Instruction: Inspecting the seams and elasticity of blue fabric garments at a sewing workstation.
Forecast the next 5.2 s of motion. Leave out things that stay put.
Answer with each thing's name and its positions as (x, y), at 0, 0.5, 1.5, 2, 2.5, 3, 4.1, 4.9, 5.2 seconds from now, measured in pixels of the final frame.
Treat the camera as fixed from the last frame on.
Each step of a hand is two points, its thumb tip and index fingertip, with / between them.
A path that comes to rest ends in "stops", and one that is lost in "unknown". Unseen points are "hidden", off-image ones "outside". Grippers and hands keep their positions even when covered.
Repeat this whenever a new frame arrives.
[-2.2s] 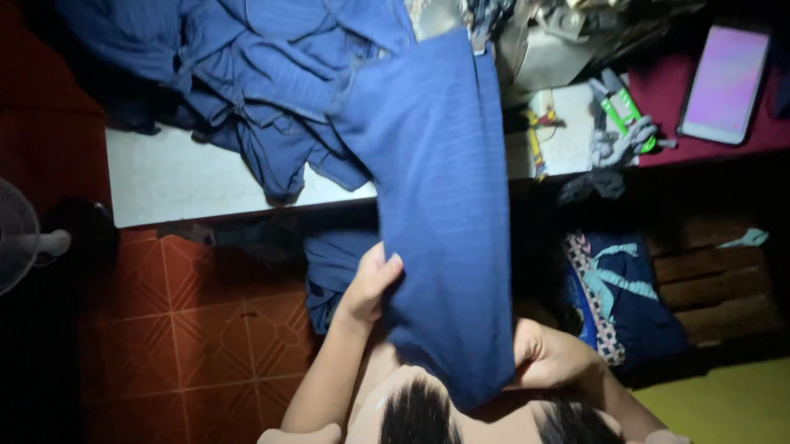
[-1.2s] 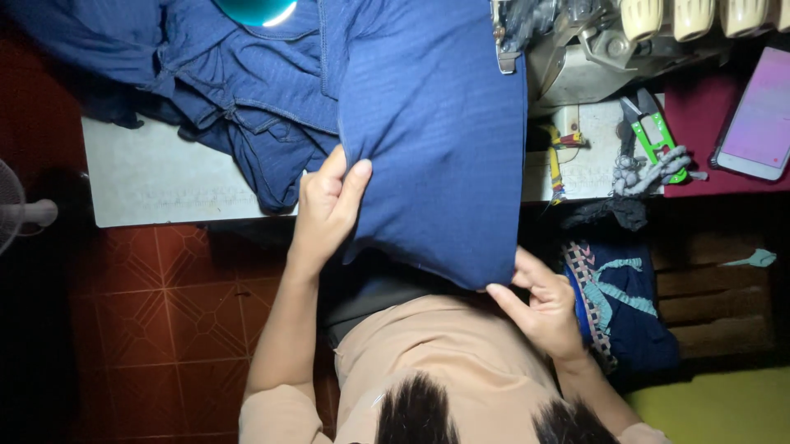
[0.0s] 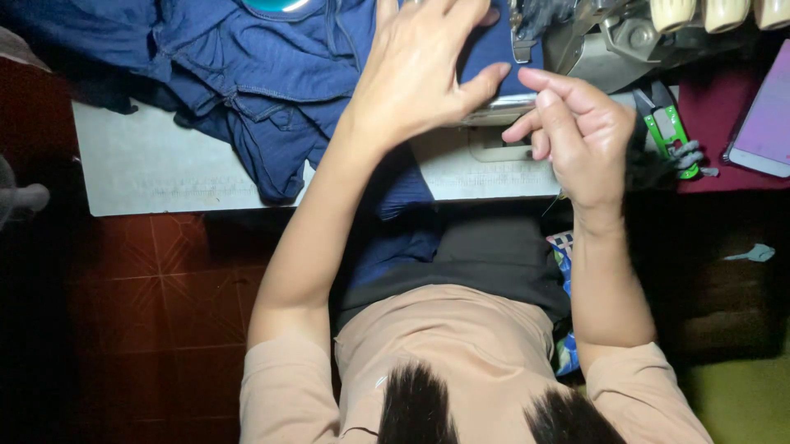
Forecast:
blue fabric garment: (333, 68) (328, 67) (382, 47) (395, 97) (399, 115) (399, 95) stops
left hand: (502, 71)/(484, 22) outside/(448, 8) (511, 134)/(528, 82) (371, 71)/(325, 16) (373, 107)/(365, 63) (533, 250)/(542, 210) (560, 266)/(566, 226) (546, 251)/(561, 247) (543, 247)/(558, 242)
right hand: (543, 93)/(522, 76) (519, 150)/(499, 138) (478, 208)/(480, 209) (453, 215)/(454, 219) (495, 234)/(495, 227) (569, 252)/(560, 250) (534, 258)/(550, 255) (564, 252)/(549, 243) (566, 252)/(547, 239)

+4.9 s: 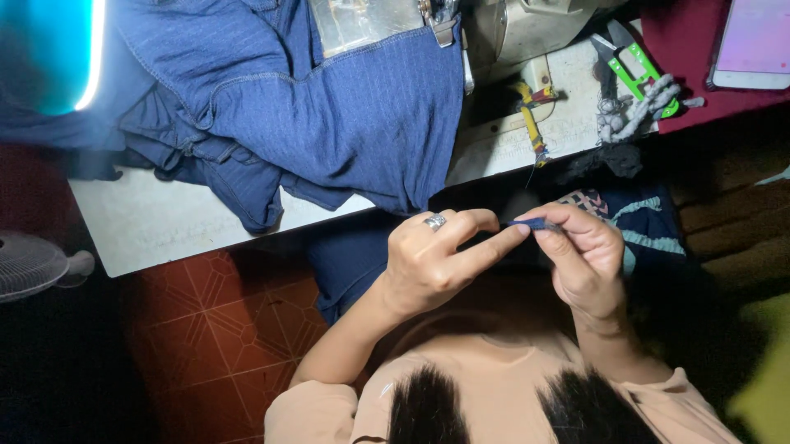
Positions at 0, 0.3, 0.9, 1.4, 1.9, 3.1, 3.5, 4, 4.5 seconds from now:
blue fabric garment: (339, 111) (340, 112) (304, 110) (289, 119) (333, 112) (275, 125) (262, 126) (313, 118) (325, 107)
left hand: (501, 237)/(520, 228) (496, 234)/(515, 224) (431, 140)/(443, 96) (431, 191)/(415, 187) (278, 44)/(274, 61) (404, 181)/(391, 129) (420, 179)/(391, 150) (282, 110)/(279, 111) (276, 26)/(290, 12)
right hand: (543, 226)/(528, 219) (547, 224)/(527, 215) (495, 177)/(484, 173) (442, 206)/(437, 205) (458, 202)/(449, 205) (444, 185)/(438, 181) (413, 137)/(413, 137) (409, 164)/(411, 162) (418, 170)/(420, 175)

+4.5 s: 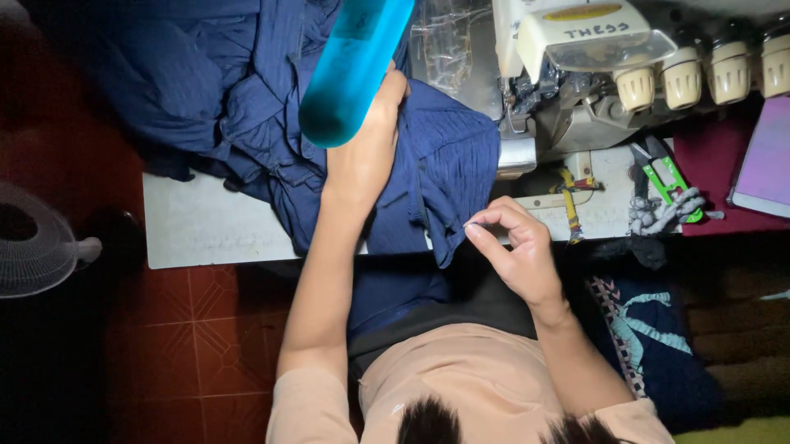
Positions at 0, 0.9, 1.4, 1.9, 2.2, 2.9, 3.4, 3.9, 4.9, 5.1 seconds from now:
blue fabric garment: (407, 160) (352, 169) (336, 165) (336, 169) (337, 171) (351, 174) (372, 158) (390, 159) (388, 149) (381, 145)
left hand: (389, 93)/(404, 86) (452, 215)/(460, 179) (441, 171)/(452, 164) (433, 150)/(453, 148) (429, 150)/(453, 144) (461, 130)/(460, 119) (482, 159)/(481, 149) (513, 166)/(517, 139) (473, 181)/(508, 159) (470, 160)/(487, 159)
right hand: (470, 227)/(471, 231) (482, 212)/(477, 208) (500, 153)/(497, 150) (487, 129)/(493, 139) (489, 131)/(496, 134) (512, 155)/(489, 144) (528, 146)/(502, 138) (565, 178)/(558, 163) (527, 203)/(521, 203) (488, 201)/(481, 189)

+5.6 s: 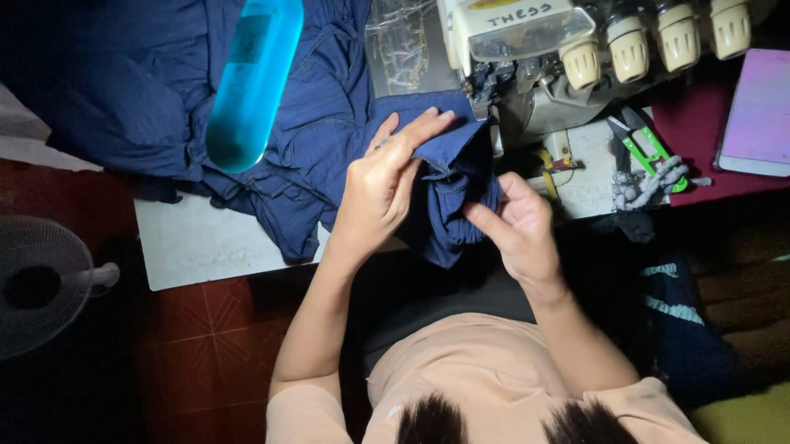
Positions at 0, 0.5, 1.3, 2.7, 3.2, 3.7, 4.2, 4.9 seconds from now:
blue fabric garment: (346, 142) (359, 145) (357, 151) (355, 145) (358, 151) stops
left hand: (421, 150)/(448, 123) (467, 210)/(482, 197) (481, 210)/(471, 211) (470, 213)/(470, 201) (463, 232)/(437, 224) (458, 251)/(438, 257) (479, 231)/(470, 226) (472, 237)/(473, 227)
right hand: (469, 205)/(477, 194) (464, 226)/(469, 200) (479, 235)/(484, 207) (492, 208)/(490, 216) (502, 202)/(496, 210) (499, 206)/(492, 215) (492, 207)/(483, 221) (489, 208)/(485, 222)

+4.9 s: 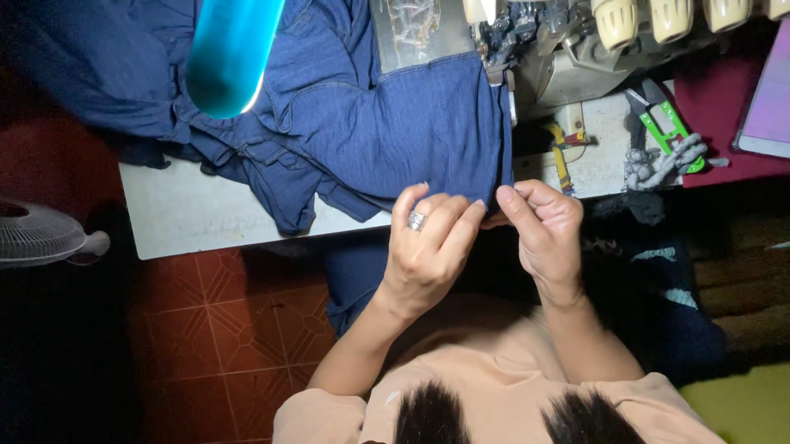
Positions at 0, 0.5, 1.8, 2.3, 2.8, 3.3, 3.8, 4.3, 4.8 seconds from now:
blue fabric garment: (364, 123) (366, 123) (365, 122) (361, 103) (364, 102) (358, 112) (371, 107) (385, 94) (382, 91)
left hand: (482, 217)/(484, 207) (484, 220)/(491, 206) (493, 198)/(497, 157) (465, 131)/(478, 97) (457, 82)/(449, 26) (468, 157)/(462, 114) (486, 158)/(483, 93) (472, 161)/(497, 142) (467, 149)/(493, 126)
right hand: (499, 188)/(493, 203) (505, 192)/(494, 208) (508, 171)/(504, 189) (507, 93)/(515, 147) (485, 162)/(481, 189) (508, 201)/(508, 196) (545, 193)/(548, 180) (530, 208)/(537, 219) (523, 225)/(529, 228)

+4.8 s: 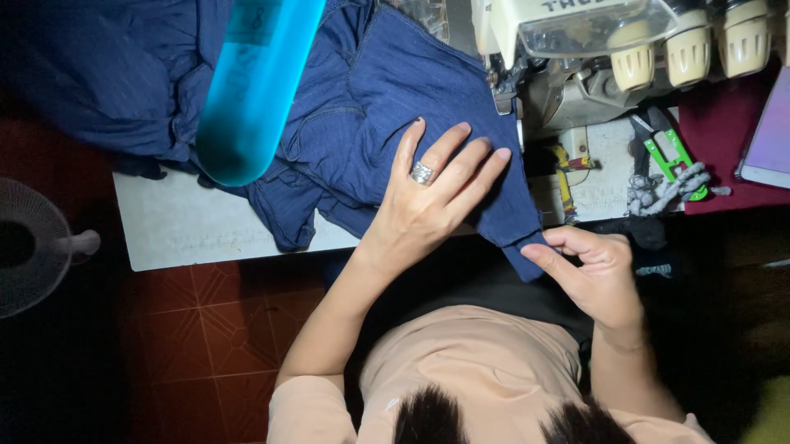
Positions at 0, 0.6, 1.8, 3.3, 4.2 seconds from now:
blue fabric garment: (389, 111) (371, 93) (364, 123) (400, 228) (353, 207)
left hand: (476, 176)/(503, 154) (439, 164)/(492, 141) (440, 323)/(450, 309) (488, 435)/(497, 431) (439, 260)/(463, 249)
right hand: (528, 248)/(534, 251) (521, 238)/(523, 243) (483, 303)/(475, 294) (494, 401)/(484, 373) outside

